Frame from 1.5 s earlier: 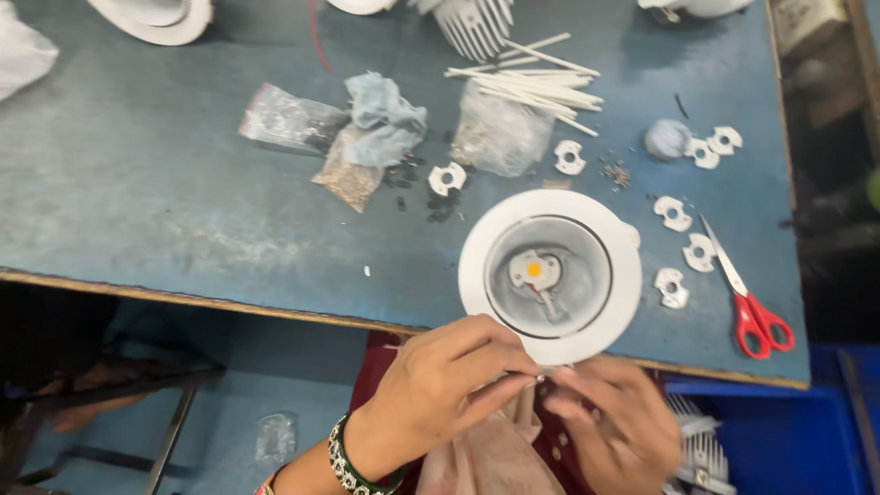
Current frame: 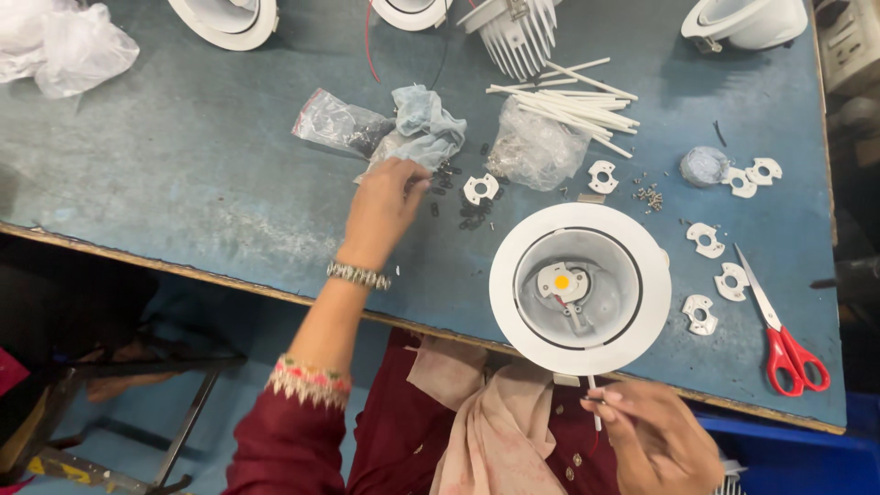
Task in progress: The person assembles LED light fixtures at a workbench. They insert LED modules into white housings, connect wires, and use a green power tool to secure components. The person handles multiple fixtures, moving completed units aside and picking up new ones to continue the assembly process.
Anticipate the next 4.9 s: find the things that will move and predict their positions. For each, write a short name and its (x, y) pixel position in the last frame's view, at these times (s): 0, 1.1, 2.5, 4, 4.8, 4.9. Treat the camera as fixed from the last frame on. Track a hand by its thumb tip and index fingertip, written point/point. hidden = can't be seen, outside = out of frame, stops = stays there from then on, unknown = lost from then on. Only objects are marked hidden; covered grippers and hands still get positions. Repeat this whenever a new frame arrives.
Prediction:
green electric screwdriver: hidden outside outside (784, 312) (795, 318) (796, 318)
small black cable clamp: (597, 400) (629, 371) hidden hidden hidden hidden
left hand: (430, 182)/(428, 174) (620, 380)/(611, 363) (558, 304)/(559, 286) (571, 302)/(567, 301) stops
right hand: (608, 406)/(612, 394) (636, 382)/(645, 374) outside outside/(831, 289) outside/(836, 291) outside/(836, 293)

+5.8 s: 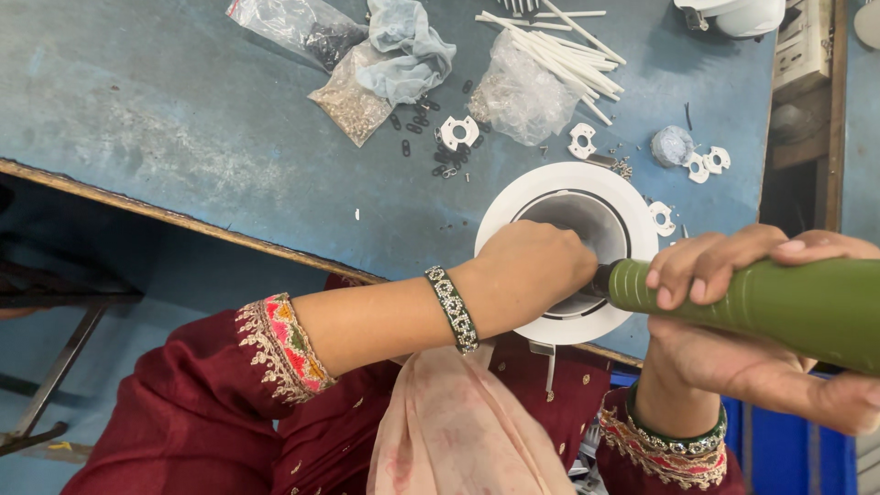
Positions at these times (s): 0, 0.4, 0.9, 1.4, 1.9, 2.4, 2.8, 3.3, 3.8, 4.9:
white LED downlight with sleeved wires: (567, 253) (567, 253) (567, 253) (566, 265) (568, 271) (566, 271) (566, 280) (559, 265) (555, 261) (531, 234)
green electric screwdriver: (763, 300) (760, 302) (758, 303) (776, 290) (785, 290) (775, 284) (767, 307) (742, 309) (735, 317) (688, 342)
left hand: (559, 279)/(557, 283) (559, 279)/(556, 283) (560, 279)/(554, 282) (561, 272)/(561, 273) (565, 270)/(568, 268) (570, 269)/(574, 263) (519, 362)/(511, 300) (497, 324)/(504, 302) (501, 309)/(500, 302) (512, 302)/(508, 298)
right hand: outside/(761, 274) outside/(756, 276) outside/(751, 279) outside/(773, 265) outside/(789, 266) outside/(779, 262) outside/(784, 279) outside/(769, 291) outside/(760, 298) (701, 395)/(685, 314)

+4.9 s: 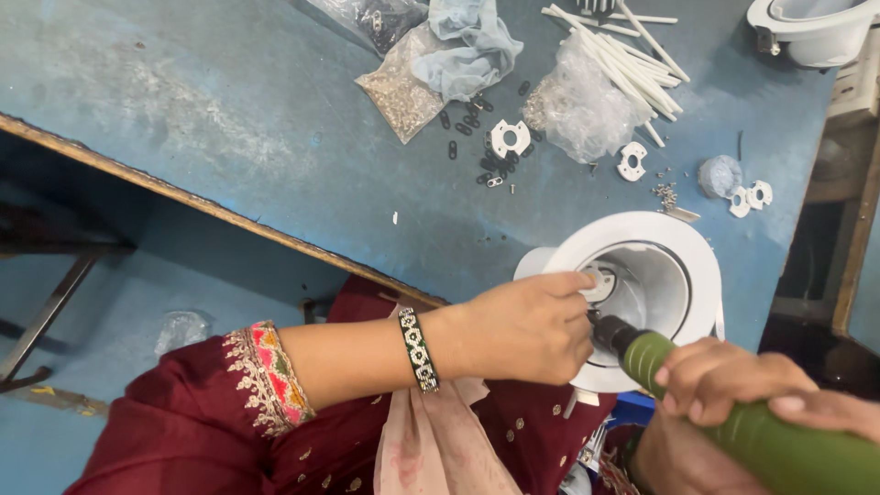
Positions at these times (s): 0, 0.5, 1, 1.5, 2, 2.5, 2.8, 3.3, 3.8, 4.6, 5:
white LED downlight with sleeved wires: (628, 300) (630, 304) (628, 304) (631, 306) (628, 307) (634, 305) (645, 311) (628, 334) (539, 200) outside (442, 97)
green electric screwdriver: (756, 421) (781, 418) (799, 408) (790, 409) (675, 406) (682, 396) (686, 390) (806, 372) outside stops
roll of tape: (533, 267) (535, 271) (536, 270) (536, 269) (544, 262) (552, 259) (547, 270) (532, 300) (616, 298) outside (519, 160)
left hand: (566, 342)/(561, 336) (572, 346)/(560, 342) (569, 343)/(556, 343) (568, 344)/(558, 343) (560, 350)/(554, 341) (569, 357)/(554, 346) (583, 355)/(572, 349) (569, 369)/(565, 369) (491, 282)/(504, 266) outside (409, 140)/(406, 114)
right hand: (777, 492)/(767, 399) outside/(825, 410) outside/(858, 404) outside/(858, 395) (758, 443)/(780, 423) unknown

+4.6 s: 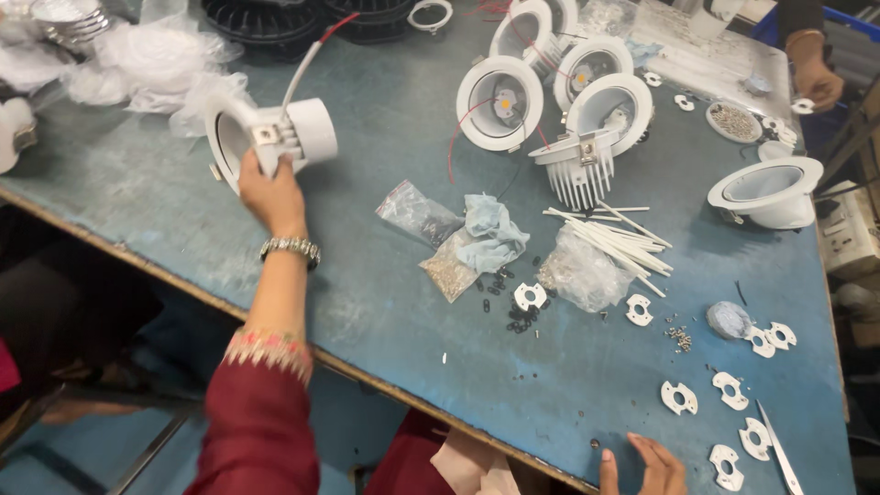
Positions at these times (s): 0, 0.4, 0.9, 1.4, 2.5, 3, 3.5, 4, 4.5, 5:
white LED downlight with sleeved wires: (257, 140) (445, 265) (399, 226) (273, 115) (316, 135) stops
white LED downlight with loose red and black wires: (499, 103) (499, 103) (499, 103) (499, 103) (512, 92) (516, 109) (740, 411) (670, 406) (671, 395) (678, 394)
roll of tape: (314, 131) (495, 298) (613, 419) (618, 429) (586, 402) (603, 381) hidden hidden hidden hidden
left hand: (288, 152)/(270, 144) (426, 289)/(425, 276) (384, 244)/(378, 228) (310, 131)/(278, 99) (515, 131)/(514, 122) (510, 91)/(498, 91) (595, 404)/(643, 392) (578, 372)/(598, 386) (601, 368)/(612, 373) (637, 412)/(652, 333)
right hand: (609, 453)/(633, 439) (487, 390)/(569, 310) (633, 449)/(630, 376) (589, 449)/(669, 443) (563, 425)/(631, 413) (572, 408)/(651, 388) (576, 426)/(620, 401) (589, 433)/(623, 408) (580, 435)/(617, 406) (575, 435)/(618, 400)

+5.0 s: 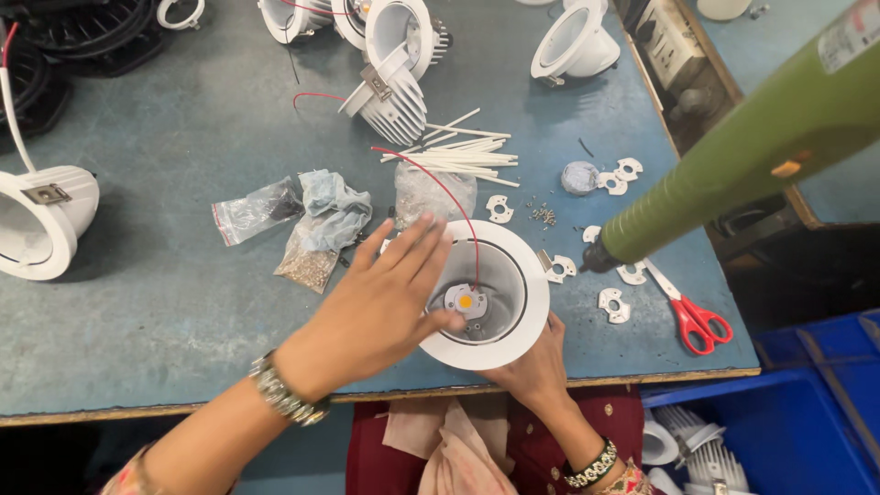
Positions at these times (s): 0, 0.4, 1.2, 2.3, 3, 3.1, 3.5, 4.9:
white LED downlight with loose red and black wires: (474, 294) (472, 287) (465, 310) (471, 323) (466, 319) (465, 318) (465, 321) (467, 326)
left hand: (458, 328)/(446, 243) (528, 293)/(537, 244) (502, 305)/(516, 285) (481, 356)/(485, 342) (499, 362)/(486, 353) (499, 363)/(486, 355) (488, 366)/(486, 355) (489, 368)/(491, 362)
right hand: (466, 361)/(492, 307) (469, 364)/(495, 310) (476, 396)/(537, 298) (516, 402)/(527, 337) (495, 385)/(517, 336) (494, 386)/(517, 337) (494, 391)/(516, 338) (496, 398)/(516, 339)

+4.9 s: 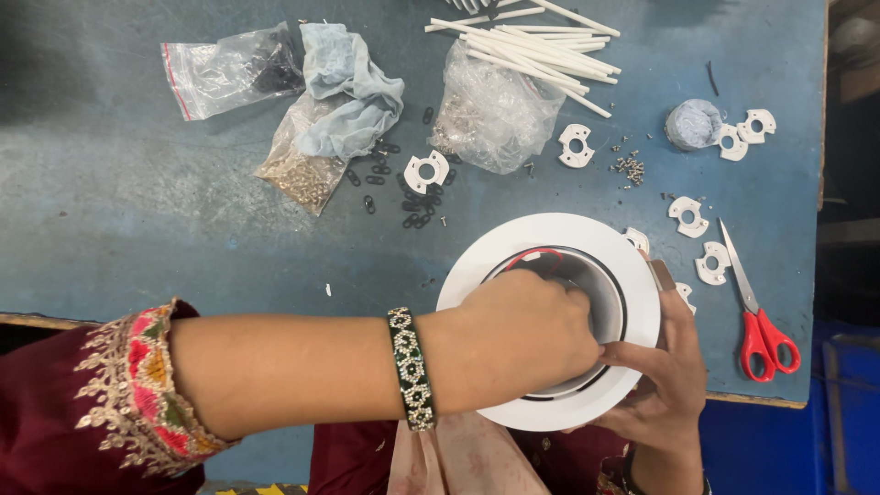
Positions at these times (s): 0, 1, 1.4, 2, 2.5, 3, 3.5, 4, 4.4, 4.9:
white LED downlight with loose red and black wires: (549, 322) (546, 297) (536, 274) (537, 263) (528, 264) (523, 269) (522, 266) (525, 263) (529, 262) (532, 271)
left hand: (551, 361)/(551, 349) (560, 325)/(571, 323) (555, 313)/(565, 321) (578, 308)/(578, 288) (563, 248)/(565, 237) (538, 223)/(545, 204) (527, 307)/(542, 287) (532, 279)/(559, 261) (537, 356)/(528, 349) (525, 363)/(530, 356)
right hand: (553, 398)/(599, 336) (574, 375)/(641, 334) (555, 349)/(566, 325) (557, 341)/(560, 320) (557, 339)/(558, 317) (558, 338)/(559, 312) (559, 332)/(557, 308) (559, 333)/(558, 306) (559, 331)/(557, 313) (562, 337)/(556, 324)

